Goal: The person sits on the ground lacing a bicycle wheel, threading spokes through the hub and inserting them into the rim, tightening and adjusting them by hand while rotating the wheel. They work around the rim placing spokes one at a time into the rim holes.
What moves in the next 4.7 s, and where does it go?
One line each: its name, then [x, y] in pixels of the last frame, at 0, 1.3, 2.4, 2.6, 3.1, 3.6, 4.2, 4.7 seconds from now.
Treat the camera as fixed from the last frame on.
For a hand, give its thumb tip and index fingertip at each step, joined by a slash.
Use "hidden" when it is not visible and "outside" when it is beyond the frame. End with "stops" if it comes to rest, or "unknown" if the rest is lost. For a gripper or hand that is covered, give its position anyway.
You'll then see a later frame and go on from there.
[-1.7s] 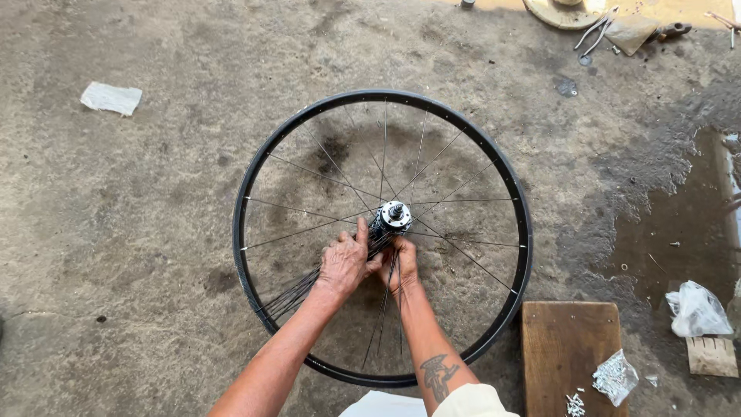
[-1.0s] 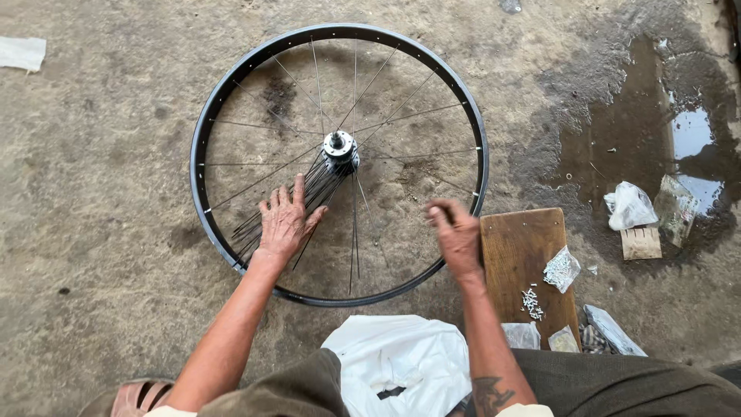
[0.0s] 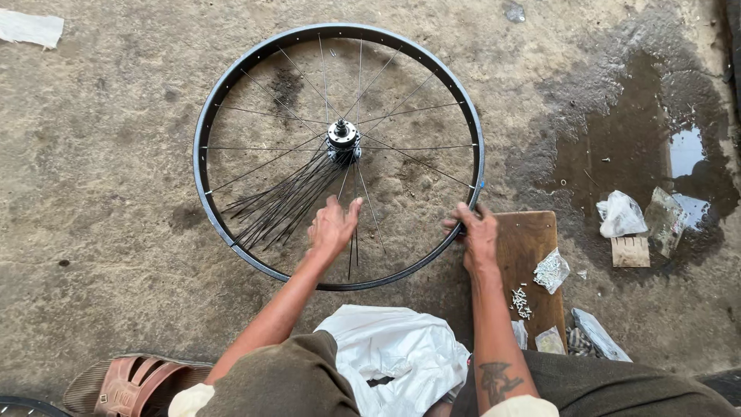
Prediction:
left hand: [359, 201]/[336, 208] [392, 197]/[385, 220] [363, 213]/[357, 213] [388, 192]/[378, 197] [380, 175]/[368, 168] [371, 185]/[378, 184] [383, 185]/[387, 188] [351, 191]/[348, 197]
right hand: [461, 206]/[468, 206] [445, 237]/[454, 227] [438, 241]/[445, 231] [434, 238]/[441, 230] [436, 236]/[444, 227] [437, 240]/[444, 230] [446, 237]/[450, 230] [446, 237]/[451, 229]

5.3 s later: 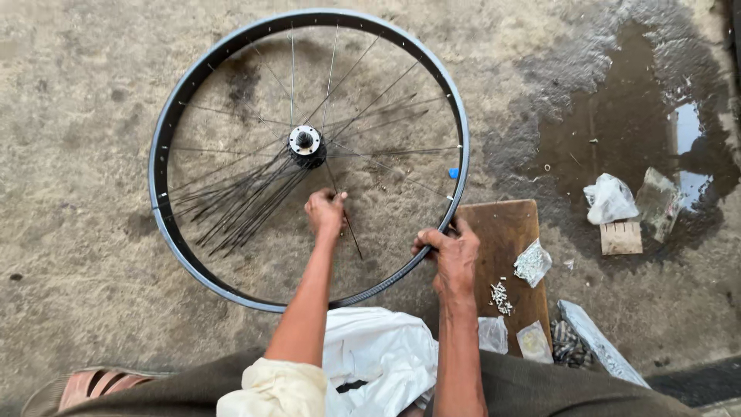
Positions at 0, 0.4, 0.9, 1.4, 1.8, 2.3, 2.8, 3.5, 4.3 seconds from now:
left hand: [345, 189]/[336, 193] [340, 166]/[331, 157] [331, 157]/[336, 149] [333, 175]/[340, 182] [331, 203]/[322, 200] [319, 180]/[308, 171] [257, 140]/[253, 142] [145, 135]/[166, 175] [149, 130]/[157, 159]
right hand: [429, 230]/[434, 222] [428, 230]/[434, 218] [428, 234]/[443, 217] [426, 233]/[439, 216] [422, 233]/[429, 223] [424, 227]/[424, 230] [465, 201]/[475, 200] [468, 142]/[464, 143] [462, 138]/[457, 144]

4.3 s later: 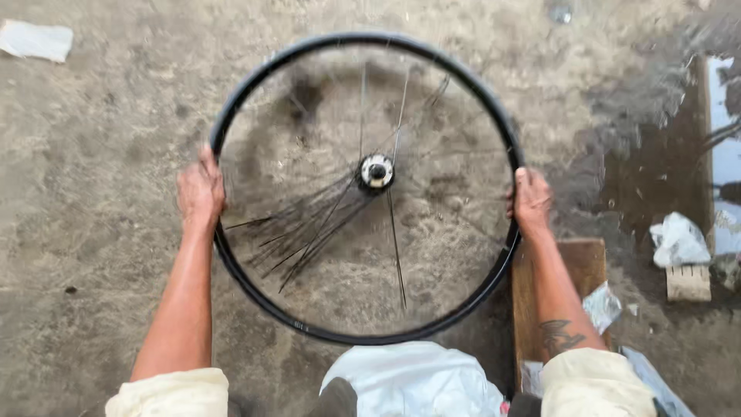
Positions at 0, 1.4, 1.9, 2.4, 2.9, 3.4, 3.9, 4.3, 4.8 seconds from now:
black bicycle wheel with hub and spokes: [369, 185] [358, 177] [358, 178] [357, 178] [355, 177] [356, 176] [358, 176] [355, 171] [348, 169]
left hand: [206, 144]/[209, 172] [370, 225]/[370, 222] [340, 219]/[343, 209] [333, 217]/[324, 215] [349, 258]/[337, 274] [336, 268]/[339, 264] [376, 276]/[379, 281] [421, 256]/[419, 260] [412, 264]/[414, 254]
right hand: [523, 167]/[516, 172] [396, 214]/[394, 215] [433, 261]/[429, 252] [450, 269]/[447, 262] [432, 279]/[431, 267] [432, 281]/[428, 263] [428, 278]/[427, 269] [439, 278]/[431, 272] [447, 265]/[451, 252]

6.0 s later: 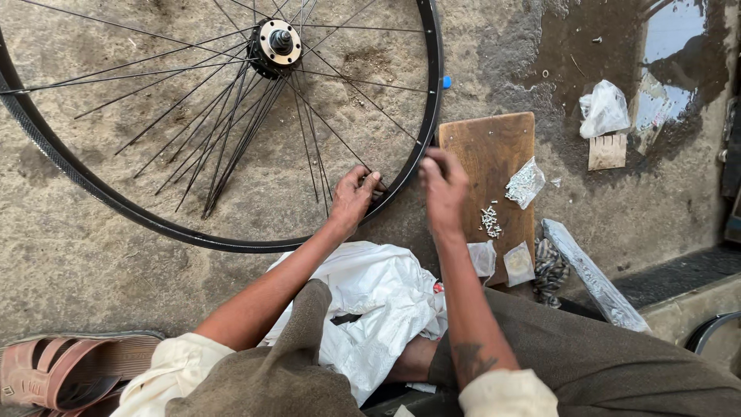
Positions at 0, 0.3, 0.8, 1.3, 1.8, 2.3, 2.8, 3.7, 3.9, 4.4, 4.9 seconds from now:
black bicycle wheel with hub and spokes: [237, 54] [239, 49] [240, 41] [236, 39] [238, 35] [256, 42] [245, 39] stops
small silver spoke nipple: hidden hidden hidden hidden hidden [413, 170] [406, 150] hidden hidden hidden hidden
left hand: [381, 170]/[379, 180] [388, 152]/[389, 163] [389, 141]/[389, 152] [393, 136]/[393, 146] [388, 133]/[386, 143] [372, 126]/[367, 133] [378, 131]/[372, 136] [401, 132]/[397, 134] stops
right hand: [426, 161]/[426, 152] [440, 159]/[430, 153] [514, 197]/[516, 189] [496, 200]/[498, 197] [503, 195]/[497, 189] [423, 175]/[417, 166] [408, 147]/[410, 144] [422, 152]/[424, 148] stops

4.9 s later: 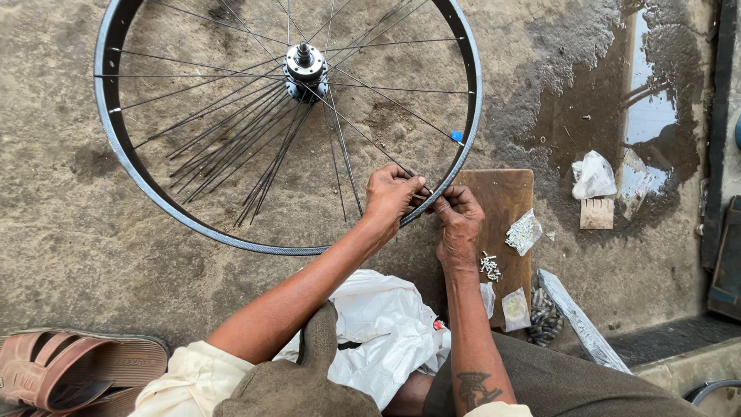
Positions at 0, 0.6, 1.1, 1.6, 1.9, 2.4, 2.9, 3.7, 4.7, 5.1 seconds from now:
black bicycle wheel with hub and spokes: [293, 82] [297, 85] [297, 88] [296, 87] [284, 84] [284, 87] [293, 84] [287, 77] [308, 87] [304, 82]
left hand: [422, 177]/[417, 178] [431, 182]/[424, 187] [429, 184]/[417, 191] [430, 184]/[426, 188] [426, 190]/[418, 192] [419, 185]/[402, 202] [412, 187]/[408, 192] [413, 169]/[407, 165] [342, 121]/[320, 128] [368, 167]/[366, 184]
right hand: [437, 195]/[440, 193] [433, 198]/[440, 192] [429, 199]/[434, 194] [428, 200]/[433, 193] [445, 212]/[447, 203] [473, 251]/[479, 242] [477, 234]/[473, 226] [417, 191]/[408, 189] [416, 175]/[411, 185] [425, 182]/[420, 193]

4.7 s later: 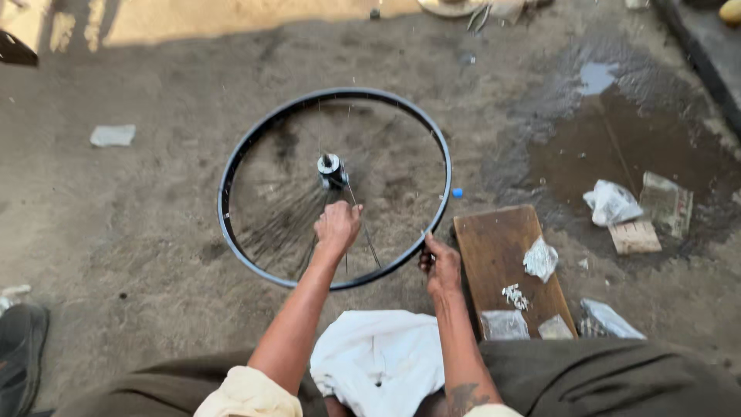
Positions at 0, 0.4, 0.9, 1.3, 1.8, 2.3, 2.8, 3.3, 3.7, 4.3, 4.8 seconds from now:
left hand: [360, 202]/[348, 211] [389, 234]/[392, 249] [422, 236]/[418, 247] [432, 235]/[429, 239] [449, 235]/[447, 239] [455, 234]/[454, 239] [440, 237]/[436, 241] [429, 238]/[426, 244] [428, 238]/[423, 243] [434, 234]/[430, 238] [433, 233]/[429, 238]
right hand: [430, 234]/[429, 244] [437, 237]/[437, 248] [462, 216]/[454, 224] [471, 208]/[462, 214] [483, 200]/[479, 204] [495, 226]/[492, 218] [474, 252]/[473, 245] [459, 255]/[459, 252] [446, 259]/[448, 252] [444, 250]/[448, 246] [443, 248]/[446, 244]

